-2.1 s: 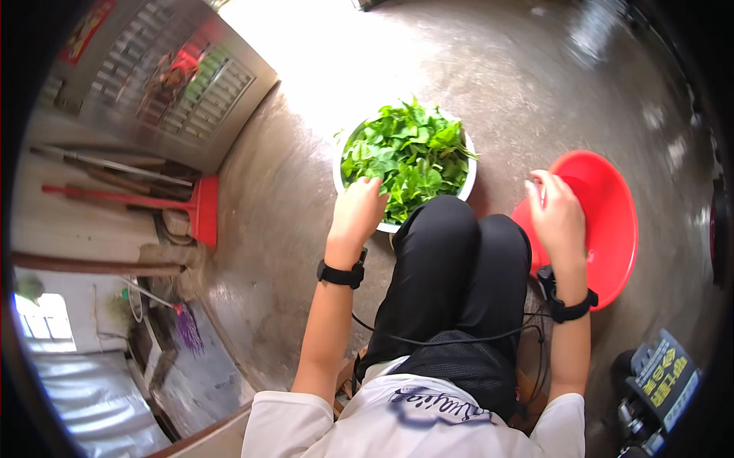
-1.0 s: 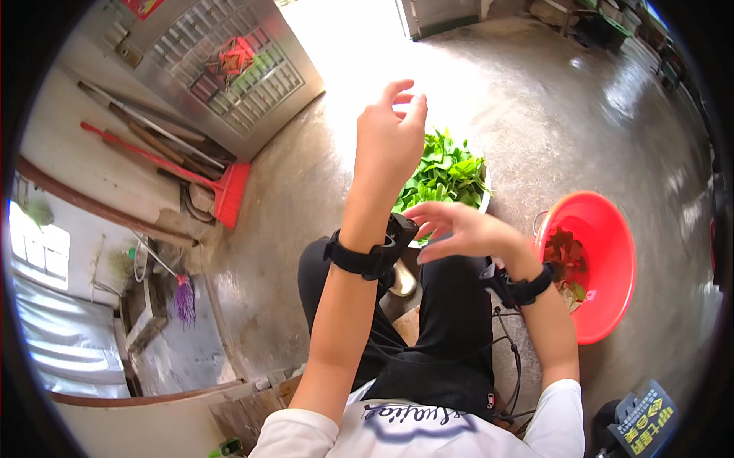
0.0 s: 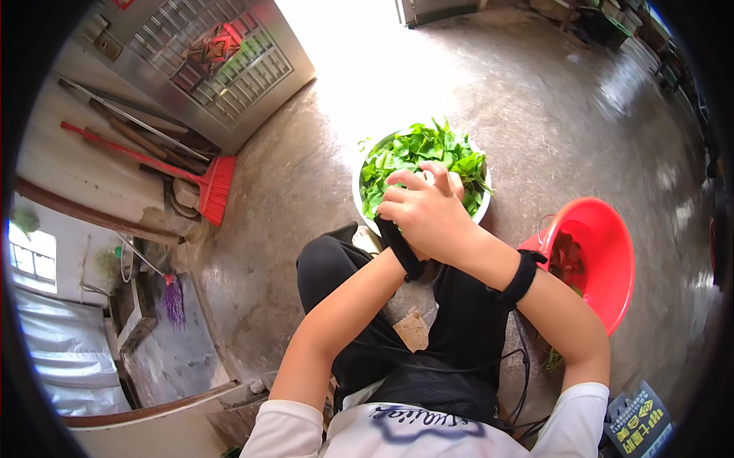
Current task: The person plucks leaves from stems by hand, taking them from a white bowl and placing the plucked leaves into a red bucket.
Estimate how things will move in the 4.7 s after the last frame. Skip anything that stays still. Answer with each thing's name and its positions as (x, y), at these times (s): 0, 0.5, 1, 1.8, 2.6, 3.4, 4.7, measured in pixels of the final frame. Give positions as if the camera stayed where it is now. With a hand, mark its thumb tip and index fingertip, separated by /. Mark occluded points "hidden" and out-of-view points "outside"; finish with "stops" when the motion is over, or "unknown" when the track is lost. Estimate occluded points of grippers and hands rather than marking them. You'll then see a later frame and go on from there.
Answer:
left hand: (448, 193)/(446, 190) (445, 196)/(444, 196) (446, 193)/(440, 190) (451, 194)/(443, 188) (420, 135)/(413, 126) (414, 171)/(413, 170) (398, 202)/(393, 199)
right hand: (413, 187)/(414, 181) (414, 175)/(411, 171) (405, 186)/(407, 190) (393, 225)/(400, 206) (400, 240)/(379, 237) (400, 267)/(404, 236) (432, 241)/(438, 222)

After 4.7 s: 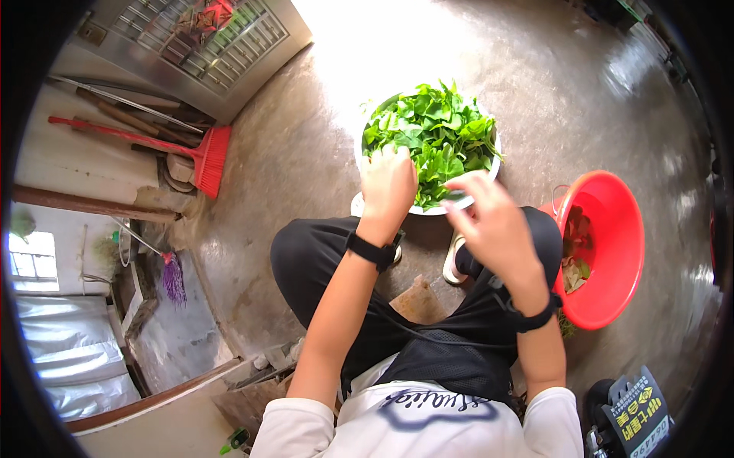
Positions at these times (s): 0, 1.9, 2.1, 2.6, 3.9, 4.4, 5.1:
leafy green stem: hidden (461, 137) (465, 110) (467, 115) (493, 139) (488, 144) (489, 145)
left hand: (407, 164)/(402, 161) (438, 116)/(435, 114) (428, 106)/(424, 102) (426, 112)/(422, 108) (462, 131)/(464, 123) (455, 140)/(454, 139) (445, 143)/(453, 131)
right hand: (449, 205)/(456, 185) (472, 133)/(474, 140) (476, 110)/(475, 118) (488, 114)/(478, 114) (509, 146)/(498, 151) (502, 150)/(493, 156) (504, 150)/(498, 161)

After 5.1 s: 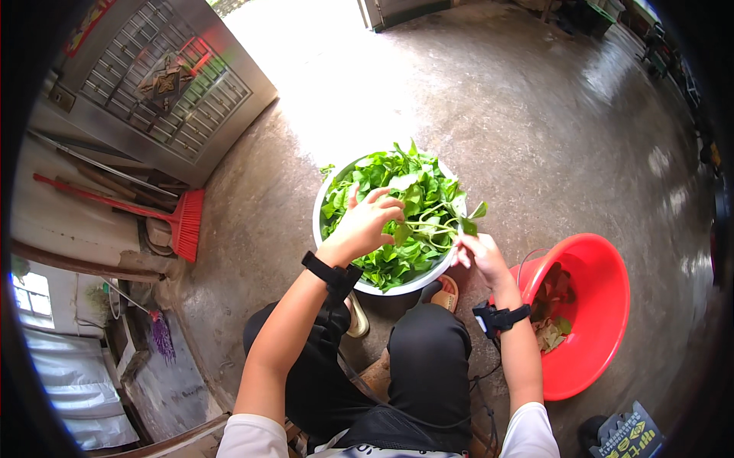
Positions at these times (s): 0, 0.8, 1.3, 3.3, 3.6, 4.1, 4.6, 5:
leafy green stem: (444, 228) (438, 233) (437, 229) (441, 223) (442, 221) (440, 220) (446, 218) (444, 212)
left hand: (392, 234)/(400, 221) (413, 239)/(409, 240) (399, 224)/(392, 223) (410, 221)/(416, 215) (414, 228)/(422, 222) (406, 215)/(401, 212) (409, 220)/(397, 217) (398, 214)/(390, 216)
right hand: (461, 232)/(455, 245) (463, 239)/(466, 249) (464, 229)/(460, 243) (464, 233)/(459, 243) (466, 229)/(459, 239) (465, 229)/(456, 237) (472, 224)/(463, 234) (473, 222)/(465, 232)

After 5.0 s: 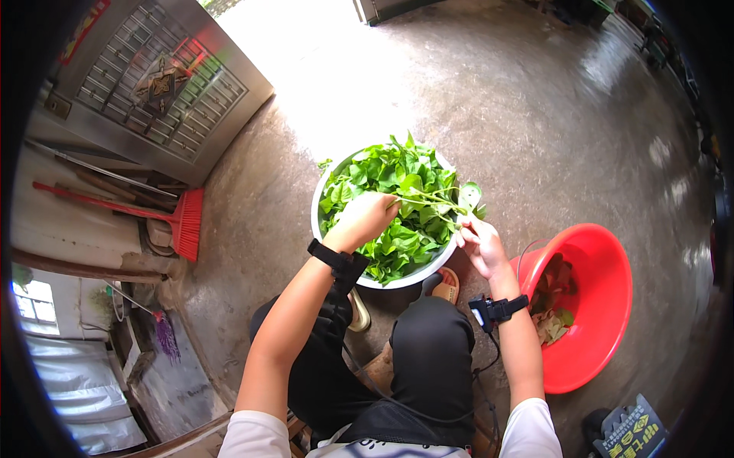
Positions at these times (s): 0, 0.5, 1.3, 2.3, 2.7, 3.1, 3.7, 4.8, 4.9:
leafy green stem: (442, 204) (440, 213) (452, 201) (438, 209) (450, 202) (452, 202) (446, 207) (440, 223) (442, 221)
left hand: (395, 207)/(387, 210) (376, 190)/(375, 191) (429, 215)/(426, 211) (399, 196)/(393, 196) (411, 178)/(400, 175) (410, 192)/(405, 188) (372, 170)/(366, 172) (396, 197)/(394, 197) (394, 195)/(392, 198)
right hand: (472, 214)/(463, 224) (463, 221)/(457, 233) (474, 214)/(467, 223) (461, 225)/(459, 236) (475, 224)/(479, 237) (484, 218)/(490, 232) (474, 221)/(475, 231) (462, 232)/(465, 251) (461, 230)/(463, 251)

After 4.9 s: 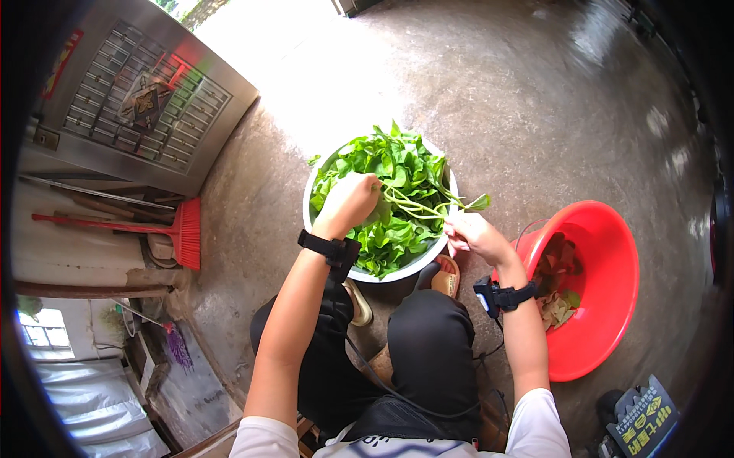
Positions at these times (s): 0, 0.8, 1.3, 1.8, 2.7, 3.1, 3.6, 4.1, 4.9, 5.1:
leafy green stem: (427, 210) (493, 184) (660, 333) (658, 373) hidden hidden hidden hidden hidden hidden
blemished green leaf: (479, 203) (464, 232) (570, 237) hidden hidden hidden hidden hidden hidden hidden
left hand: (375, 187)/(375, 190) (480, 209)/(479, 195) (582, 207)/(570, 210) (612, 291)/(607, 263) (395, 192)/(386, 186) (338, 225)/(328, 211) (335, 248)/(325, 250) (287, 209)/(273, 189) (347, 248)/(346, 243) (339, 252)/(338, 251)
right hand: (448, 218)/(452, 239) (514, 203)/(529, 230) (656, 373)/(635, 399) (655, 383)/(640, 389) (592, 301)/(603, 273) (330, 355)/(348, 299) (333, 331)/(315, 329) (322, 331)/(308, 322) (298, 363)/(283, 342) (309, 353)/(299, 336)

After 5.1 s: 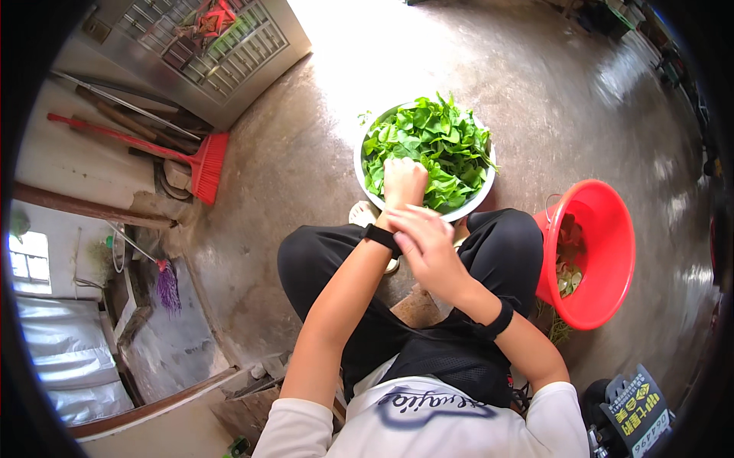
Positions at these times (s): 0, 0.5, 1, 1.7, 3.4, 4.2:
left hand: (413, 174)/(411, 173) (404, 170)/(403, 167) (400, 168)/(394, 168) (444, 130)/(437, 129) (446, 150)/(440, 153) (422, 142)/(416, 146)
right hand: (400, 239)/(393, 220) (406, 247)/(400, 235) (489, 142)/(490, 130) (445, 212)/(424, 188) (399, 156)/(393, 152) (437, 171)/(421, 163)

